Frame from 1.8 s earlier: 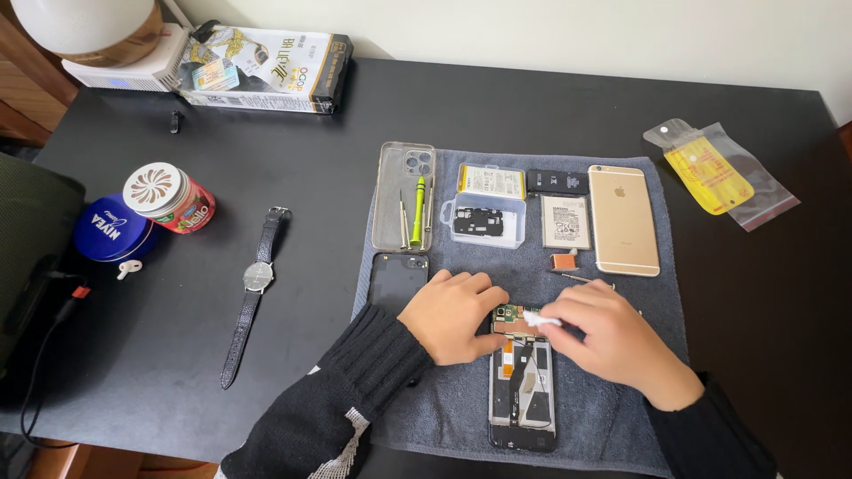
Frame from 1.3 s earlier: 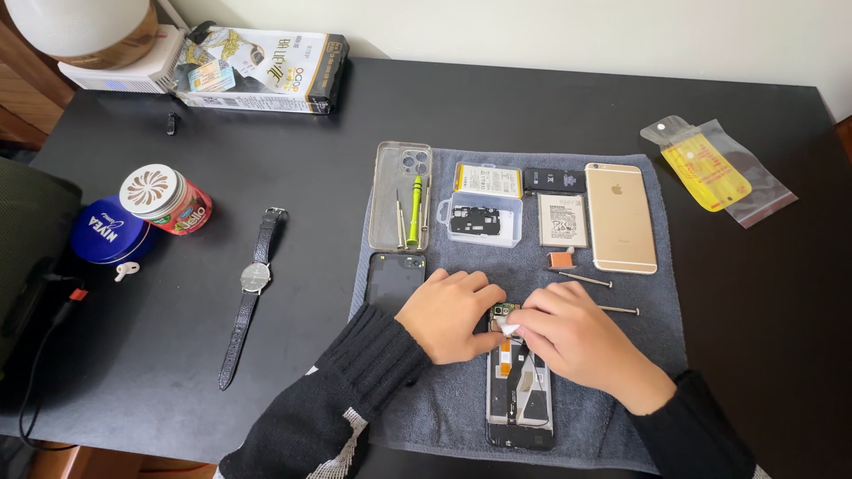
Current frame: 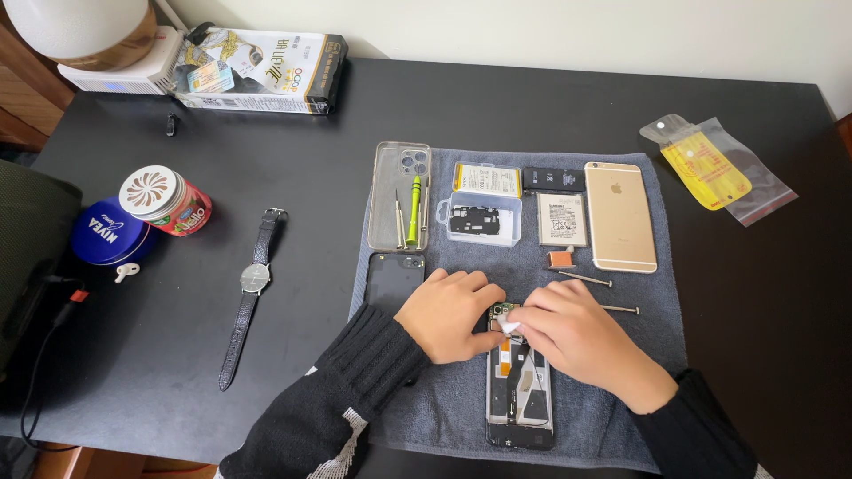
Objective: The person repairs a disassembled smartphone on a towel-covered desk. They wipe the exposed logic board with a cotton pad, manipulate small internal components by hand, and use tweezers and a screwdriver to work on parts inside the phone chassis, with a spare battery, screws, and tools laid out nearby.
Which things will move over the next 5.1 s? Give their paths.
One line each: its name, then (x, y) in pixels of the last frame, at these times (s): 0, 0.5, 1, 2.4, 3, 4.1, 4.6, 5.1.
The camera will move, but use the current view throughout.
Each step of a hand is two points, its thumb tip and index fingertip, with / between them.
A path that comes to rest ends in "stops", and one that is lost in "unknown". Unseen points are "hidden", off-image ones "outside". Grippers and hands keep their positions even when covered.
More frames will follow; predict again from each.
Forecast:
white cotton pad: (510, 326) (512, 328) (542, 308) (642, 291) stops
black logic board cover plate: (474, 220) (474, 220) (474, 220) (474, 220) (474, 220) (491, 220) (491, 197) (532, 291)
left hand: (498, 339)/(493, 305) (498, 340)/(496, 305) (498, 341)/(493, 308) (503, 338)/(493, 302) (443, 198)/(458, 207) (474, 220)/(476, 205) (468, 191)/(455, 204) (514, 289)/(519, 291)
right hand: (519, 325)/(517, 331) (520, 324)/(516, 329) (553, 311)/(543, 314) (682, 258)/(677, 252) (621, 293)/(611, 279) (617, 297)/(609, 287) (619, 296)/(610, 286) (583, 314)/(570, 298)

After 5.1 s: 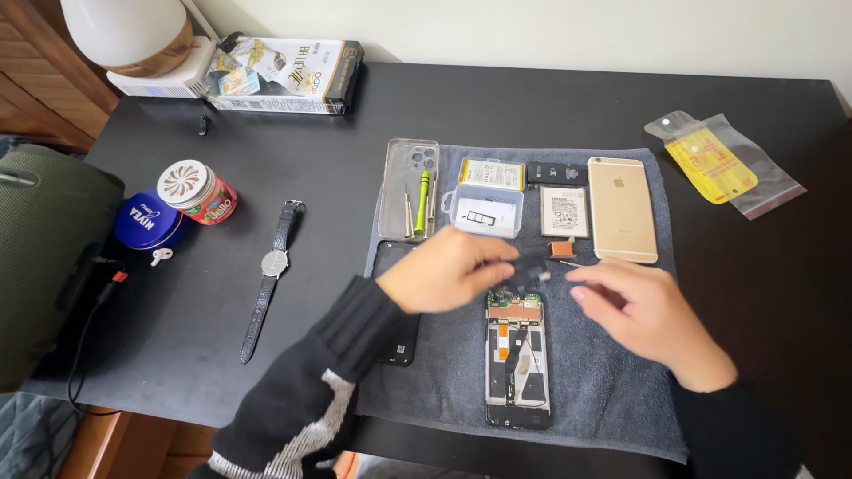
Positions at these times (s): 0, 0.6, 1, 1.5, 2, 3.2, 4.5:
black logic board cover plate: (527, 271) (516, 300) (514, 300) (514, 304) (514, 305) (513, 306) (504, 296)
left hand: (510, 269)/(515, 272) (515, 316)/(510, 290) (501, 317)/(507, 291) (498, 320)/(502, 291) (493, 330)/(494, 288) (488, 317)/(491, 298) (488, 313)/(493, 284)
right hand: (579, 296)/(567, 281) (552, 300)/(544, 301) (550, 298)/(545, 298) (544, 312)/(538, 301) (540, 324)/(538, 303) (537, 324)/(528, 304) (528, 310)/(521, 287)

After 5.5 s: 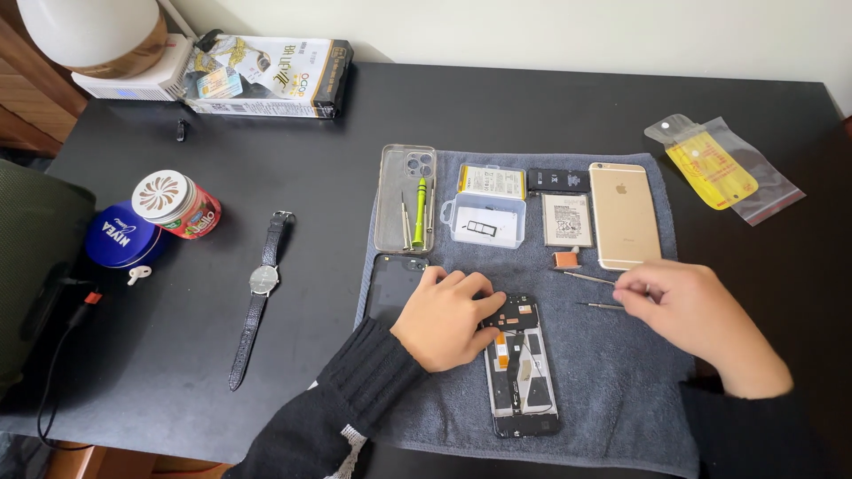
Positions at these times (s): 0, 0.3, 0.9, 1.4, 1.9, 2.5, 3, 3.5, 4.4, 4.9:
silver precision screwdriver: (587, 277) (587, 277) (587, 277) (585, 276) (586, 275) (629, 264) (602, 295) (601, 276) (573, 222) (524, 224)
silver precision screwdriver: (607, 306) (605, 305) (592, 294) (581, 294) stops
right hand: (620, 300)/(618, 301) (615, 312)/(611, 311) (598, 298)/(602, 300) (597, 284)/(593, 280) (601, 282)/(602, 287) (642, 270)/(628, 271) (608, 307)/(602, 296) (594, 289)/(599, 281) (576, 223)/(567, 220) (536, 220)/(532, 222)

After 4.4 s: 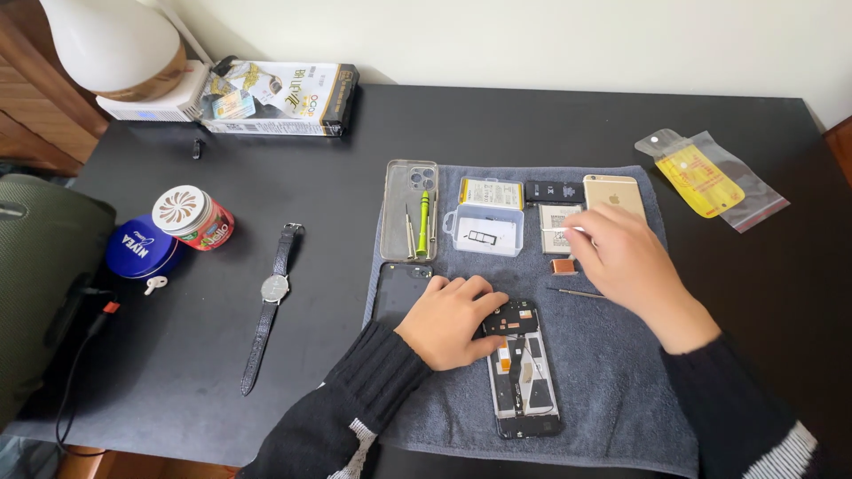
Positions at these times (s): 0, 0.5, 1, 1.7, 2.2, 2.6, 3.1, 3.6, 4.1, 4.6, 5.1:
silver precision screwdriver: (567, 229) (524, 232) (522, 231) (565, 277) (556, 292) stops
right hand: (571, 231)/(562, 228) (533, 229)/(530, 231) (533, 228)/(531, 231) (581, 279)/(574, 278) (574, 291)/(567, 294) (572, 291)/(566, 295) (570, 290)/(564, 296) (569, 289)/(556, 293) stops

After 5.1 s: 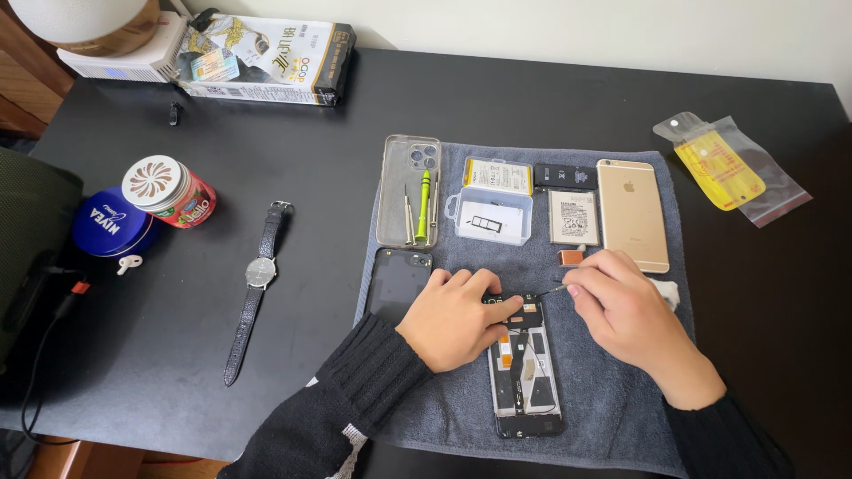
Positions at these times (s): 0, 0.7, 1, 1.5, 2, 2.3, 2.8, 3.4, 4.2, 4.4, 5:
silver precision screwdriver: (560, 287) (556, 287) (555, 286) (549, 269) stops
right hand: (575, 282)/(559, 287) (571, 280)/(558, 287) (570, 278)/(555, 287) (553, 275)/(546, 258) (549, 279)/(552, 256) (552, 278)/(557, 255) stops

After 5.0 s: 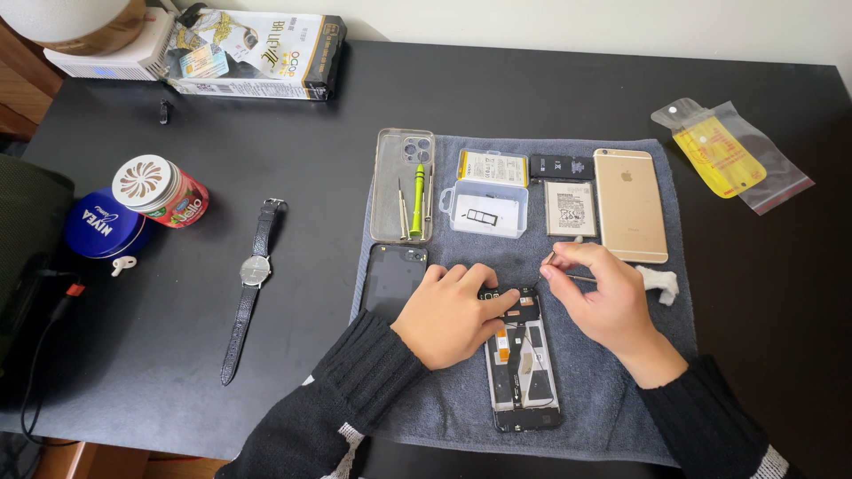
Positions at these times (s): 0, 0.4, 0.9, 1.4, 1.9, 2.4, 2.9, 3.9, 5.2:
silver precision screwdriver: (549, 261) (549, 261) (550, 260) (551, 261) (550, 261) (549, 265) (550, 265) (523, 195) (528, 197)
right hand: (549, 265)/(555, 249) (548, 266)/(555, 250) (550, 264)/(558, 250) (550, 266)/(557, 253) (549, 263)/(554, 253) (548, 268)/(551, 256) (550, 269)/(552, 252) (530, 192)/(524, 180) (539, 192)/(533, 178)

